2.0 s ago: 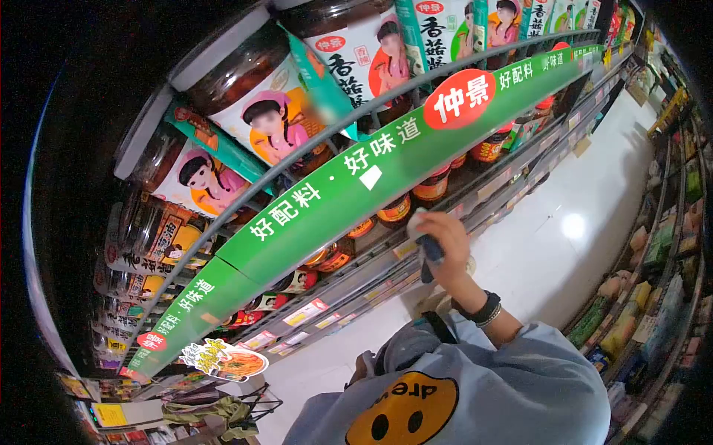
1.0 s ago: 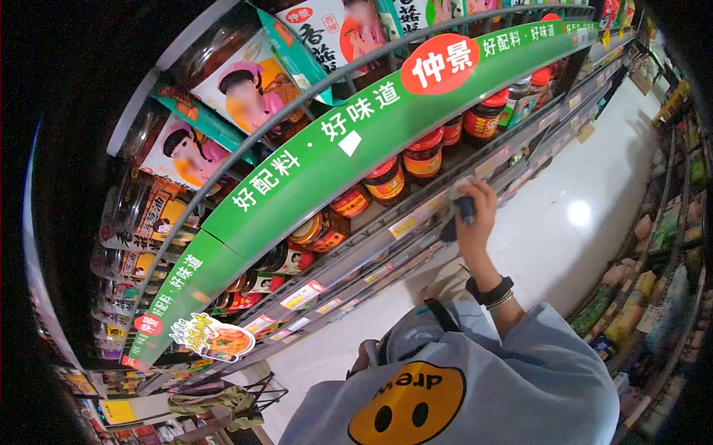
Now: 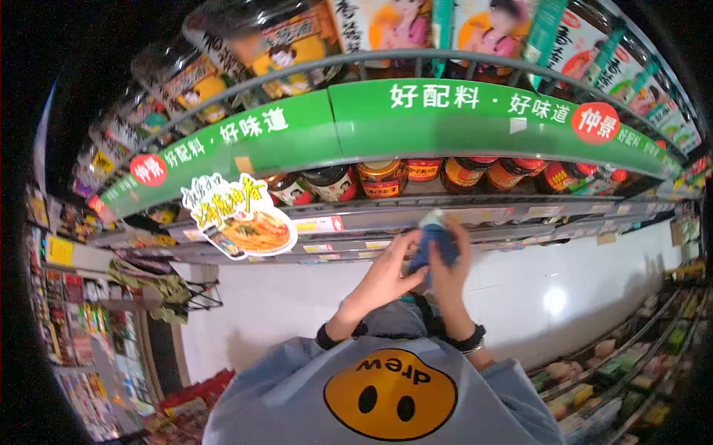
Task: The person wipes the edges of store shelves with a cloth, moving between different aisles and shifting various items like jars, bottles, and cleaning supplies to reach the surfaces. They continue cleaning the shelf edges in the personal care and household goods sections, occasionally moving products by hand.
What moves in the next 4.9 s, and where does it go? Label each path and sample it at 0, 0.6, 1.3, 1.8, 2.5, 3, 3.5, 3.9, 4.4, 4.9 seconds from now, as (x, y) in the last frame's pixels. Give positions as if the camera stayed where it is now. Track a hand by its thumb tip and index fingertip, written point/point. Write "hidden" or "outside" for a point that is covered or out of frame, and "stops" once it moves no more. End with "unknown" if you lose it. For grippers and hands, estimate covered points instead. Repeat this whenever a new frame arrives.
blue and pale green cleaning cloth: (432, 245) (380, 230) (361, 234) (395, 236) (444, 235) (475, 237) (586, 224) (527, 215) (596, 220) (592, 217)
left hand: (420, 266)/(415, 234) (377, 245)/(365, 227) (360, 248)/(347, 237) (392, 255)/(384, 241) (440, 257)/(436, 236) (471, 271)/(469, 241) (531, 256)/(534, 239) (517, 253)/(514, 237) (549, 261)/(553, 244) (546, 250)/(551, 239)
right hand: (435, 247)/(449, 223) (437, 293)/(434, 280) (417, 259)/(414, 241) (397, 253)/(407, 231) (441, 259)/(458, 236) (465, 260)/(487, 222) (583, 228)/(603, 221) (523, 236)/(533, 215) (596, 223)/(610, 216) (593, 222)/(604, 215)

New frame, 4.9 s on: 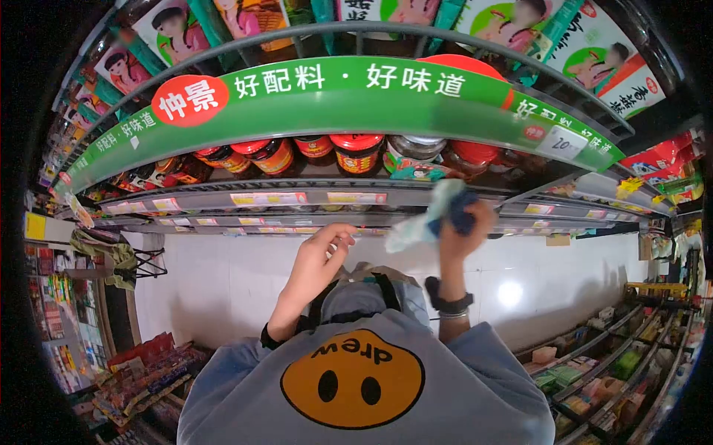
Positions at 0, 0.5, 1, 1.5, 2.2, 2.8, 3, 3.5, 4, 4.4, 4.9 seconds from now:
blue and pale green cleaning cloth: (443, 211) (437, 213) (526, 225) (557, 159) (612, 193) (623, 173) (670, 166) (645, 171) hidden hidden (646, 193)
left hand: (342, 246)/(352, 233) (352, 247)/(359, 235) (319, 245)/(327, 236) (323, 246)/(331, 239) (333, 243)/(343, 239) (346, 245)/(352, 242) (338, 243)/(343, 242) (363, 250)/(369, 247) (363, 251)/(367, 249) (372, 247)/(374, 245) (374, 262)/(379, 259)
right hand: (450, 219)/(465, 211) (435, 225)/(454, 213) (530, 232)/(549, 226) (514, 158)/(558, 138) (607, 196)/(637, 186) (609, 182)/(635, 157) (661, 169)/(692, 149) (640, 182)/(662, 148) unknown

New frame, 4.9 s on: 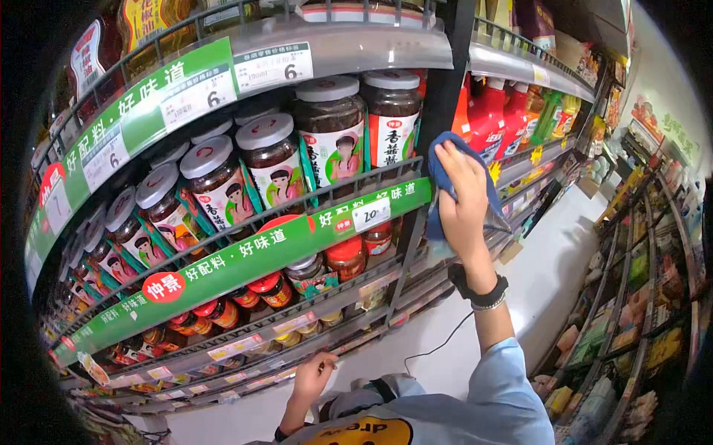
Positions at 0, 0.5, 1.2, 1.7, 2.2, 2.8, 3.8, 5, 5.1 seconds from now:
blue and pale green cleaning cloth: (455, 184) (434, 218) (429, 294) (311, 286) (122, 340) (116, 340) (125, 347) (138, 418) (124, 415)
left hand: (330, 361)/(334, 358) (315, 371)/(318, 367) (323, 385)/(323, 377) (283, 398)/(284, 392) (234, 434)/(235, 429) outside outside unknown
right hand: (452, 190)/(442, 152) (432, 227)/(427, 198) (437, 290)/(448, 271) (315, 296)/(315, 255) (132, 344)/(107, 333) (112, 333)/(95, 321) (118, 338)/(116, 325) (135, 421)/(135, 416) (124, 419)/(122, 415)

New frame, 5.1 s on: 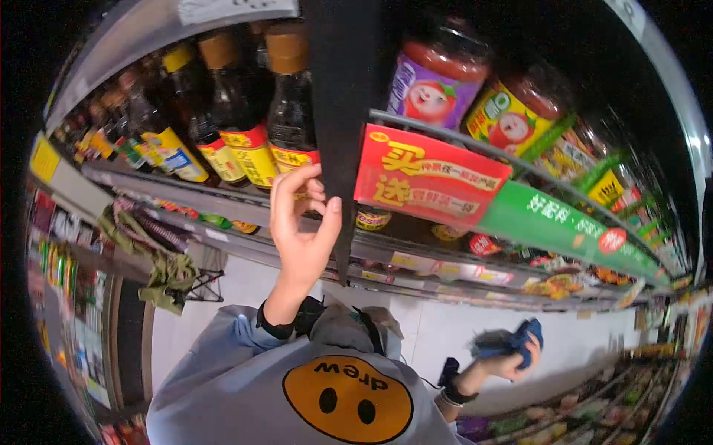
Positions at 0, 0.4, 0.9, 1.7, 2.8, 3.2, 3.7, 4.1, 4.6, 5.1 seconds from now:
blue and pale green cleaning cloth: (513, 342) (454, 303) (468, 226) (464, 218) (361, 270) (385, 271) (398, 276) (403, 276) (396, 275) (374, 280)
left hand: (335, 200)/(316, 167) (333, 211)/(323, 169) (326, 226)/(320, 185) (314, 238)/(317, 216) (319, 236)/(325, 229) (319, 236)/(325, 231) (320, 236)/(327, 233) (322, 237)/(330, 232) (323, 239)/(329, 234) (320, 259)/(323, 253)
right hand: (521, 349)/(527, 343) (443, 313)/(443, 311) (468, 237)/(492, 185) (436, 211)/(453, 160) (358, 284)/(353, 252) (390, 274)/(395, 241) (400, 273)/(413, 244) (406, 274)/(417, 244) (398, 282)/(407, 253) (366, 292)/(368, 263)

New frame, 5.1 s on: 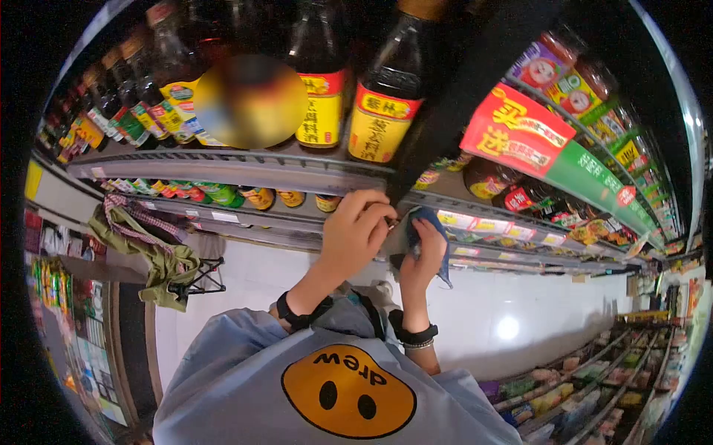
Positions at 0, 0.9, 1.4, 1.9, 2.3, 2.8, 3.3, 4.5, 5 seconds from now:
blue and pale green cleaning cloth: (423, 239) (429, 254) (479, 298) (531, 283) (509, 245) (488, 242) (435, 233) (467, 229) (433, 224)
left hand: (382, 218)/(389, 211) (414, 259)/(412, 248) (473, 305)/(485, 278) (528, 285)/(536, 259) (515, 235)/(510, 218) (490, 240)/(481, 224) (440, 231)/(420, 220) (406, 277)/(400, 261) (378, 283)/(375, 270)
right hand: (415, 253)/(418, 222) (428, 266)/(440, 243) (487, 303)/(494, 291) (530, 344)/(530, 336) (536, 347)/(532, 342) (534, 326)/(529, 323) (505, 330)/(498, 327) (455, 244)/(474, 231) (423, 233)/(439, 214)

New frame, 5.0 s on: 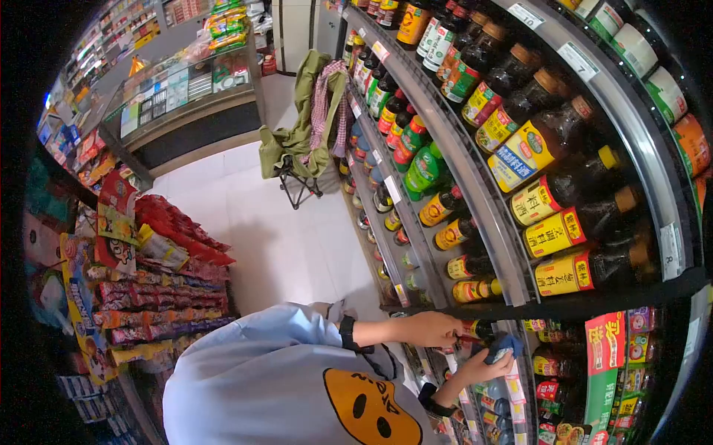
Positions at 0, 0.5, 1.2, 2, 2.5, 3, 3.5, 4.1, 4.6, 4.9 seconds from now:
blue and pale green cleaning cloth: (502, 350) (511, 408) (504, 406) (498, 371) (502, 414) (494, 361) (511, 436) (513, 413) (516, 431) outside
left hand: (454, 343)/(457, 335) (451, 354)/(457, 348) (458, 355)/(466, 352) (478, 367)/(483, 365) (467, 359)/(473, 354) (456, 339)/(463, 337) (457, 363)/(462, 364) (460, 368)/(463, 370) (462, 376)/(465, 378) (460, 396)/(463, 397)
right hand: (492, 349)/(511, 350) (504, 404)/(515, 414) (503, 409)/(515, 416) (482, 382)/(504, 377) (496, 410)/(508, 416) (478, 365)/(500, 366) (506, 432)/(514, 438) (501, 407)/(516, 417) (503, 432)/(515, 437) outside

